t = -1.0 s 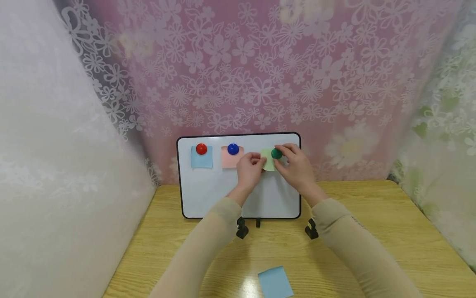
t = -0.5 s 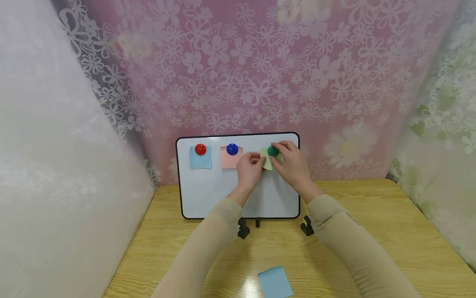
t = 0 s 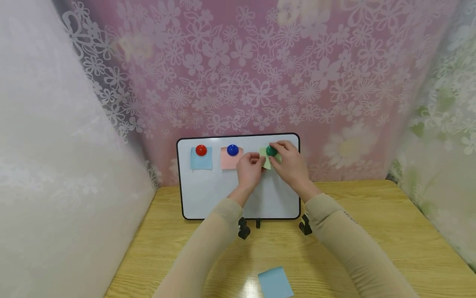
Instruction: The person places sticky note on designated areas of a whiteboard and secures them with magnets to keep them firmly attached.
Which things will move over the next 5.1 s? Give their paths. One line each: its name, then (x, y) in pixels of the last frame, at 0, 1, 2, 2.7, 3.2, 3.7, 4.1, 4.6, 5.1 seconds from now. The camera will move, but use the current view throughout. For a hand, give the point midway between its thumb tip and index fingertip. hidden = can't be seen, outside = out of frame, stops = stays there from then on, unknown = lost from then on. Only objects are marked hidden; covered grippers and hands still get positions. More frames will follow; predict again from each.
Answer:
left hand: (268, 156) (268, 155) (268, 156) (266, 167) (276, 192) (283, 224) (284, 248) (284, 264) (282, 270)
right hand: (275, 151) (274, 149) (275, 149) (295, 153) (312, 169) (318, 188) (324, 199) (331, 204) (330, 205)

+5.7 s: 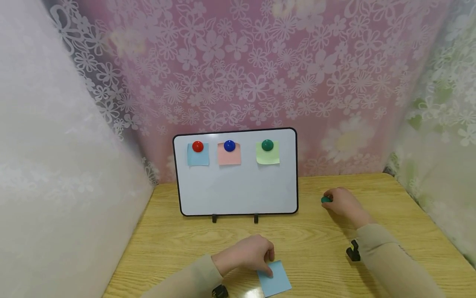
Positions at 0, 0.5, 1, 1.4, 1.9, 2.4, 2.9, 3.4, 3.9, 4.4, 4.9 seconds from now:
light blue sticky note: (274, 279) (274, 278) (274, 278) (275, 278) (275, 279) (275, 278) (274, 278) (273, 277) (271, 274) (271, 272) (269, 269)
left hand: (276, 268) (274, 269) (274, 269) (274, 270) (274, 271) (274, 270) (274, 270) (273, 267) (270, 266) (269, 264) (268, 260)

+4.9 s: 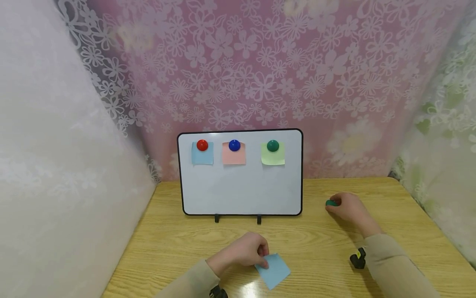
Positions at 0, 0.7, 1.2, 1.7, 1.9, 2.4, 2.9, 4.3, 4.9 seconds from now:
light blue sticky note: (273, 271) (271, 264) (268, 256) (264, 246) (262, 243) (259, 238) (256, 232) (249, 222) (244, 218)
left hand: (271, 262) (269, 255) (266, 249) (261, 241) (260, 238) (257, 234) (254, 229) (247, 221) (241, 216)

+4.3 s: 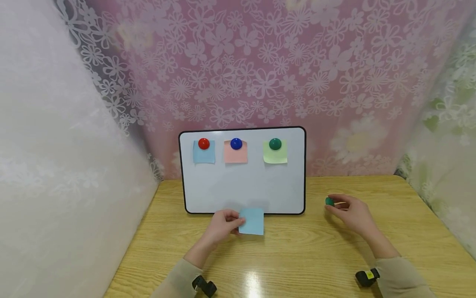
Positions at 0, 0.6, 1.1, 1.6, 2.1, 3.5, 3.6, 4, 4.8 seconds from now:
light blue sticky note: (251, 221) (246, 217) (242, 215) (239, 213) (239, 211) (241, 207) (241, 206) (242, 204) (242, 202)
round green magnet: (329, 202) (327, 202) (321, 203) (309, 204) (302, 204) (275, 206) (273, 206) (261, 205) (248, 197)
left hand: (249, 220) (243, 216) (239, 214) (237, 211) (236, 210) (238, 206) (238, 206) (240, 203) (241, 200)
right hand: (331, 200) (330, 201) (322, 202) (311, 203) (304, 204) (277, 207) (274, 207) (263, 205) (251, 198)

